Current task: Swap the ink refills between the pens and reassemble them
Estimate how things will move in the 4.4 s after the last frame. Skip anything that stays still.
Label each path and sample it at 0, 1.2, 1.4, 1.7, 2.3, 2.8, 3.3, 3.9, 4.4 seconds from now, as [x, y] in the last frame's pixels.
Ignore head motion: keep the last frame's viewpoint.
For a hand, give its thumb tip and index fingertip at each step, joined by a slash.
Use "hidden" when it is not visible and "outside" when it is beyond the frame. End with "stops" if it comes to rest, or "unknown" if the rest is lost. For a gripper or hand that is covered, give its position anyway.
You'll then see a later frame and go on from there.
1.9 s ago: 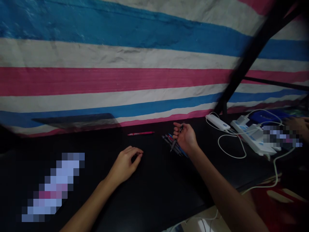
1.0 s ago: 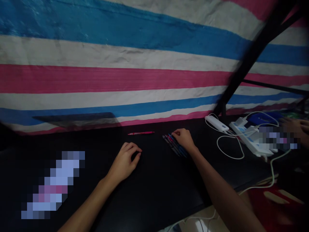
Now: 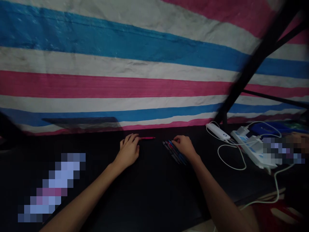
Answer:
pink pen: [143, 139] [142, 146] [141, 147] [141, 147] [140, 152] [141, 158] [141, 159] [143, 161] [143, 164]
left hand: [139, 145]/[143, 139] [137, 151]/[135, 147] [132, 153]/[133, 148] [131, 152]/[131, 147] [130, 156]/[133, 150] [134, 161]/[130, 165] [135, 165]/[130, 169] [136, 165]/[131, 170] [136, 168]/[131, 170]
right hand: [173, 141]/[174, 141] [153, 148]/[153, 147] [155, 147]/[154, 144] [156, 145]/[155, 143] [152, 151]/[151, 156] [152, 153]/[155, 161] [153, 155]/[152, 160] [152, 160]/[156, 169] [154, 161]/[163, 171]

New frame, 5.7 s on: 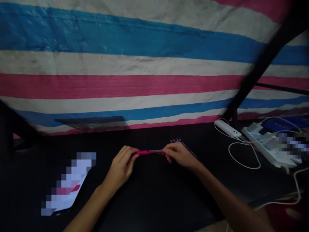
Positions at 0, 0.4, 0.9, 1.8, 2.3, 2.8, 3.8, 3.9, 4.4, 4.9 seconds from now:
pink pen: [150, 152] [150, 153] [151, 150] [150, 148] [151, 149] [149, 148] [150, 146] [151, 146] [148, 143] [150, 144]
left hand: [137, 156]/[141, 152] [136, 155]/[136, 162] [138, 153]/[139, 157] [137, 152]/[138, 150] [138, 151]/[139, 149] [137, 151]/[138, 150] [137, 151]/[138, 149] [136, 150]/[137, 148] [134, 148]/[135, 146] [136, 150]/[137, 147]
right hand: [163, 150]/[165, 157] [163, 151]/[161, 154] [164, 147]/[162, 149] [163, 148]/[162, 145] [163, 146]/[163, 147] [163, 148]/[161, 146] [163, 148]/[164, 145] [165, 147]/[164, 144] [173, 138]/[173, 136] [169, 142]/[169, 140]

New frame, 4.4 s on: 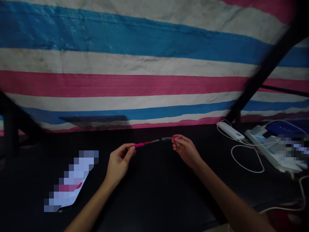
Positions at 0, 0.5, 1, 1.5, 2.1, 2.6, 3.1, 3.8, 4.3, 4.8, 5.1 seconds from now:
pink pen: [150, 142] [152, 144] [153, 149] [153, 149] [154, 149] [153, 150] [153, 151] [155, 152] [158, 149] [162, 150] [180, 149]
left hand: [136, 148]/[137, 146] [138, 149]/[139, 147] [142, 153]/[143, 149] [141, 152]/[142, 147] [142, 153]/[143, 148] [141, 152]/[142, 147] [141, 152]/[142, 148] [142, 156]/[146, 151] [147, 155]/[148, 165] [153, 162]/[152, 170] [156, 168]/[157, 167]
right hand: [175, 139]/[175, 137] [172, 142]/[171, 141] [166, 146]/[166, 150] [165, 151]/[166, 143] [166, 146]/[165, 152] [163, 152]/[165, 151] [164, 149]/[166, 157] [166, 146]/[170, 156] [170, 143]/[167, 145] [171, 139]/[169, 143] [186, 130]/[182, 134]

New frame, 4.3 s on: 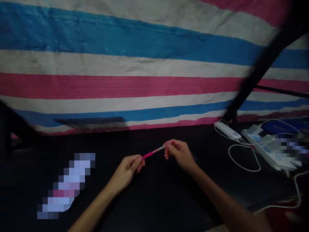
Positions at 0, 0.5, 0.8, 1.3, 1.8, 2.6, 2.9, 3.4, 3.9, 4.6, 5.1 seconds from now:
pink pen: [156, 151] [160, 151] [178, 150] [184, 153] [186, 152] [192, 141] [191, 139] [183, 141] [160, 143] [148, 141] [141, 140]
bunch of pens: [193, 155] [193, 155] [193, 155] [193, 155] [193, 155] [193, 155] [193, 155] [180, 149] [155, 150] [133, 149] [140, 147]
left hand: [145, 157]/[145, 168] [151, 164]/[150, 173] [154, 170]/[155, 169] [150, 166]/[151, 169] [149, 165]/[149, 169] [149, 165]/[149, 169] [150, 166]/[150, 170] [147, 165]/[148, 170] [146, 165]/[145, 170] [132, 152]/[134, 147] [137, 151]/[134, 142]
right hand: [167, 144]/[165, 147] [169, 141]/[167, 144] [184, 131]/[179, 135] [190, 133]/[191, 143] [194, 131]/[192, 143] [195, 128]/[190, 129] [188, 139]/[187, 137] [175, 150]/[184, 138] [160, 154]/[157, 141] [138, 157]/[133, 142] [155, 132]/[150, 130]

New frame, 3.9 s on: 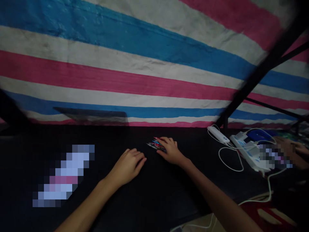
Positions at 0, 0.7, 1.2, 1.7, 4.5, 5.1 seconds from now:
pink pen: [159, 140] [149, 137] [141, 135] stops
bunch of pens: [157, 145] [137, 142] [142, 142] [143, 142] [140, 139] [140, 139]
left hand: [146, 159]/[145, 164] [133, 146]/[135, 141] [137, 146]/[134, 137] [140, 151]/[140, 139] [136, 153]/[139, 151] [152, 158]/[149, 155]
right hand: [159, 151]/[156, 138] [138, 151]/[134, 137] [155, 130]/[150, 127] [157, 130]/[151, 128] [189, 143]/[183, 137] [151, 162]/[150, 158]

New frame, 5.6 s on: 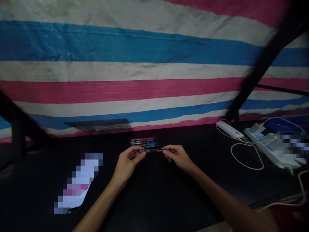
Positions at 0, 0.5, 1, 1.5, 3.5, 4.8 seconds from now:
clear pen with grey grip: [151, 151] [152, 152] [153, 153] [155, 154] [157, 157] [151, 166]
left hand: [146, 153]/[144, 149] [146, 155]/[145, 151] [147, 156]/[146, 151] [148, 159]/[150, 156] [149, 159]/[151, 157] [142, 159]/[142, 165]
right hand: [163, 151]/[161, 150] [165, 150]/[162, 150] [164, 149]/[164, 157] [165, 148]/[165, 159] [168, 154]/[164, 146] [155, 169]/[157, 175]

